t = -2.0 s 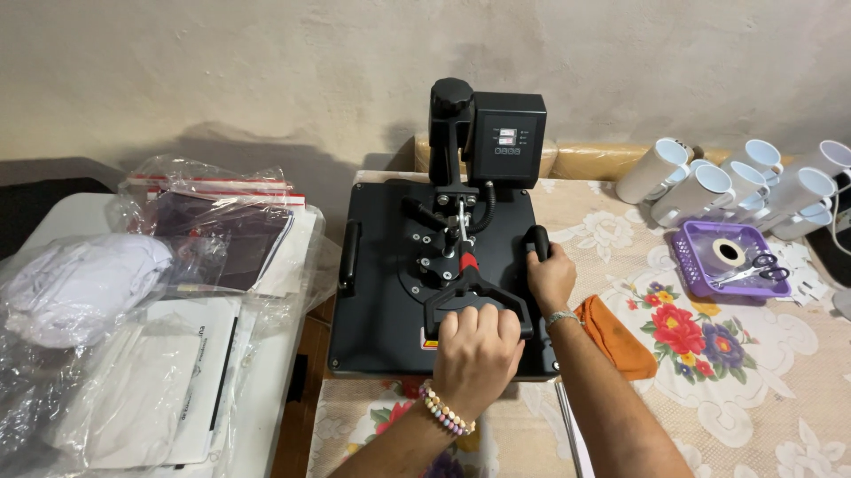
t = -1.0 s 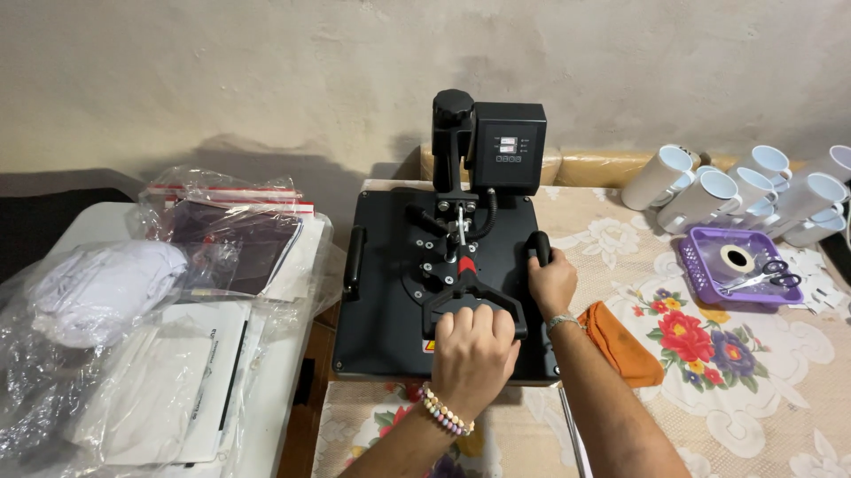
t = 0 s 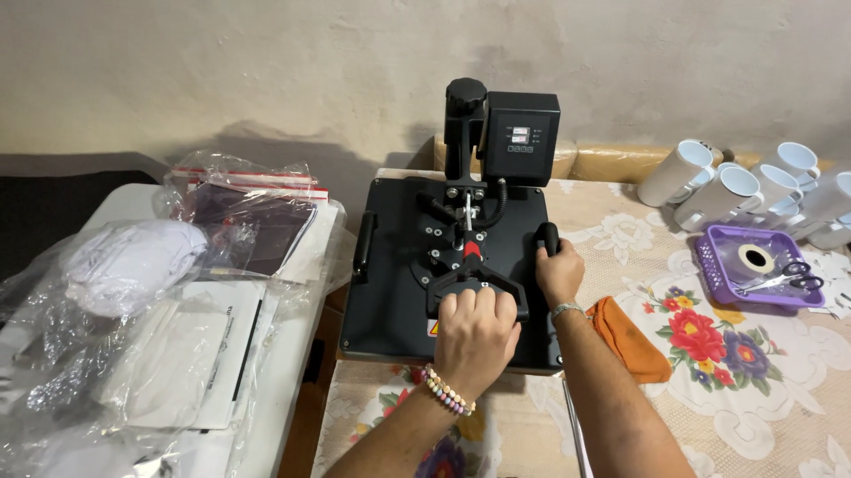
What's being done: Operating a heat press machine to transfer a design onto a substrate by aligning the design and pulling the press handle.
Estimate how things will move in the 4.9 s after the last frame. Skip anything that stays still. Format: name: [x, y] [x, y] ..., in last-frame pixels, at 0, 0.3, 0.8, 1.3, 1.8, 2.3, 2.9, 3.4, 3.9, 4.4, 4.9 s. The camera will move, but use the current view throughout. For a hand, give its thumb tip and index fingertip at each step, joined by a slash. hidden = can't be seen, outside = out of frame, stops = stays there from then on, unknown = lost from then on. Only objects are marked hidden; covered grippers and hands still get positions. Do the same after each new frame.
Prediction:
black swing-away heat press: [455, 258] [455, 259] [460, 255] [482, 266] [450, 252] [443, 249] [445, 234] [453, 240] [473, 254] [545, 227] [563, 184]
left hand: [516, 321]/[500, 316] [517, 319]/[501, 317] [501, 314]/[505, 296] [483, 335]/[493, 297] [401, 339]/[388, 310] [381, 246]/[360, 221] [375, 234]/[361, 208] [377, 237]/[361, 216] [387, 243]/[386, 253] [496, 265]/[493, 270] [580, 237]/[550, 248]
right hand: [542, 247]/[552, 245] [542, 247]/[551, 246] [539, 243]/[550, 242] [533, 322]/[538, 283] [455, 305]/[437, 273] [473, 275]/[448, 249] [483, 79]/[459, 76] [469, 69]/[448, 66] [715, 176]/[754, 149] [776, 351]/[802, 333] [727, 388]/[731, 376]

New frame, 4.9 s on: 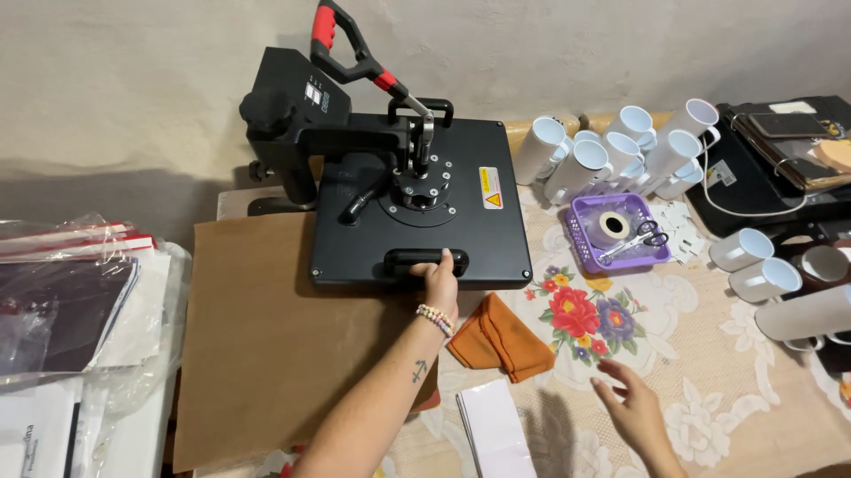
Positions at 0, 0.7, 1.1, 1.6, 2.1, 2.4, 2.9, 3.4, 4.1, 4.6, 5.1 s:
brown Teflon sheet: [273, 339] [308, 334] [328, 318] [329, 319] [325, 323] [324, 359] outside outside [328, 477] stops
pale pink transfer paper packet: hidden hidden hidden hidden hidden [298, 315] [298, 315] [298, 315] [268, 315] [206, 331] [169, 379]
left hand: [442, 250]/[420, 262] [188, 360]/[174, 363] [208, 326]/[202, 328] [209, 315]/[203, 316] [202, 314]/[198, 316] [167, 354]/[170, 357] outside [197, 460]/[183, 445] [147, 364]/[154, 362] [180, 330]/[190, 340] [137, 393]/[146, 392]
right hand: [594, 380]/[597, 363] [441, 345]/[447, 335] [432, 310]/[439, 306] [429, 302]/[435, 300] [430, 301]/[431, 303] [441, 340]/[443, 338] outside [441, 419]/[443, 403] [299, 311]/[307, 305] [223, 336]/[236, 328] [193, 361]/[205, 351]

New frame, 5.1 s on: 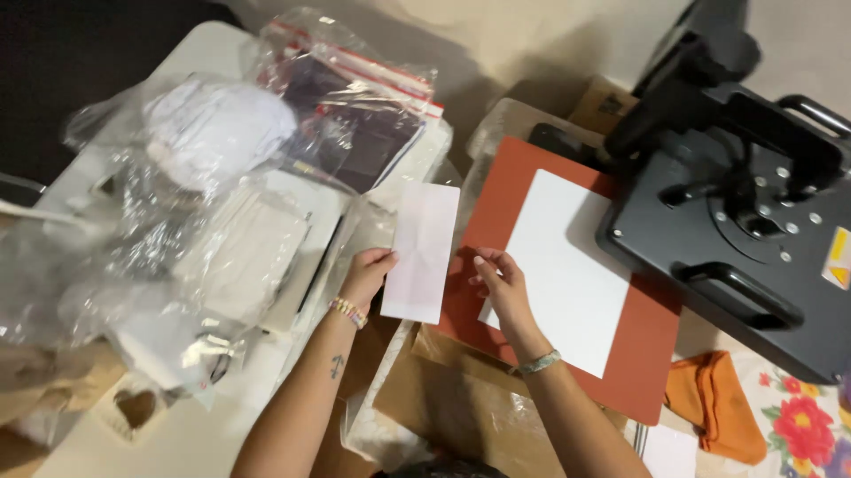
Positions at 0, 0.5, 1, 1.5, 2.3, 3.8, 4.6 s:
pale pink transfer paper packet: [420, 252] outside outside hidden hidden hidden hidden
pale pink transfer paper packet: [669, 451] [669, 451] [669, 451] [669, 451] outside [566, 283] [581, 272]
left hand: [400, 251]/[398, 252] outside outside [512, 429]/[524, 427] [644, 476]/[622, 451] [540, 299]/[524, 281] [413, 443]/[429, 397]
right hand: [478, 261]/[479, 255] [410, 288]/[408, 288] [423, 298]/[418, 303] [578, 411]/[576, 402] outside/[686, 473] [599, 459]/[593, 448] outside/[589, 449]

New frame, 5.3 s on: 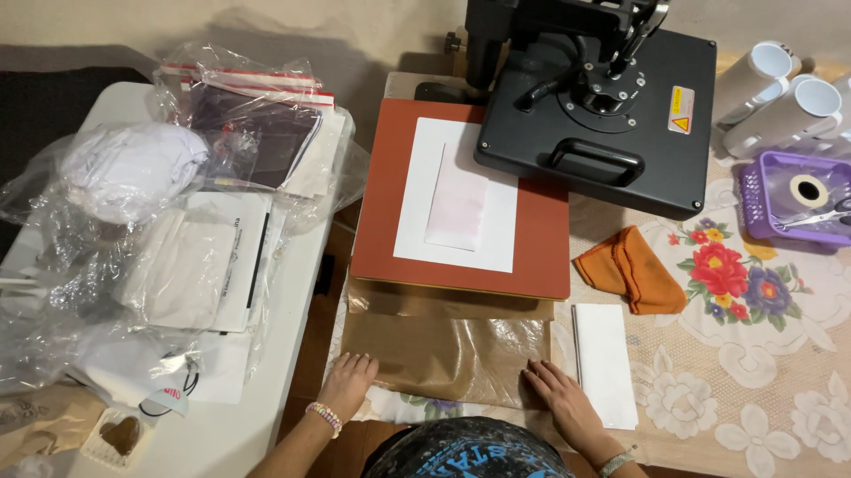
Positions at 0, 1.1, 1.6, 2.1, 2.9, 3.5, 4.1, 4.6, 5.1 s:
brown Teflon sheet: [447, 348] [447, 348] [447, 348] [454, 351] [459, 352] [460, 347] [469, 288] [468, 293] [469, 296]
left hand: [358, 382]/[375, 363] [423, 276]/[427, 268] [370, 375]/[386, 350] [351, 328]/[377, 305] [395, 314]/[398, 295] [370, 329]/[395, 313] [395, 190]/[395, 174] [358, 298]/[335, 284] [363, 308]/[355, 322]
right hand: [557, 398]/[525, 368] [541, 426]/[525, 378] [543, 399]/[529, 387] [542, 396]/[532, 387] [543, 323]/[573, 307] [562, 327]/[582, 300] [615, 264]/[618, 250] [559, 354]/[586, 329] [567, 331]/[574, 314]

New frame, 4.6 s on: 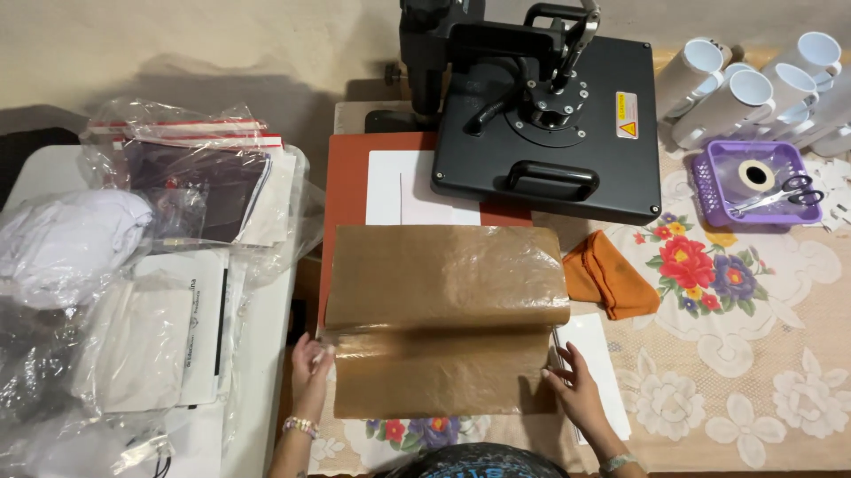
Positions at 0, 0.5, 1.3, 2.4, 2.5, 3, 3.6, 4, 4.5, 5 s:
brown Teflon sheet: [447, 321] [448, 324] [444, 321] [437, 287] [438, 288] [450, 248] [478, 246] [479, 254] [403, 271] [423, 283]
left hand: [332, 348]/[306, 334] [341, 353]/[333, 370] [348, 376]/[345, 367] [337, 329]/[322, 321] [347, 327]/[350, 310] [378, 305]/[399, 301] [449, 280]/[446, 256] [436, 300]/[437, 270] [411, 275]/[418, 256] [280, 322]/[327, 325]
right hand: [545, 372]/[568, 342] [550, 346]/[555, 327] [559, 331]/[555, 340] [553, 347]/[579, 315] [489, 390]/[516, 327] [509, 306]/[500, 283] [536, 263]/[524, 233] [547, 254]/[533, 228] [391, 342]/[362, 324] [539, 340]/[559, 333]

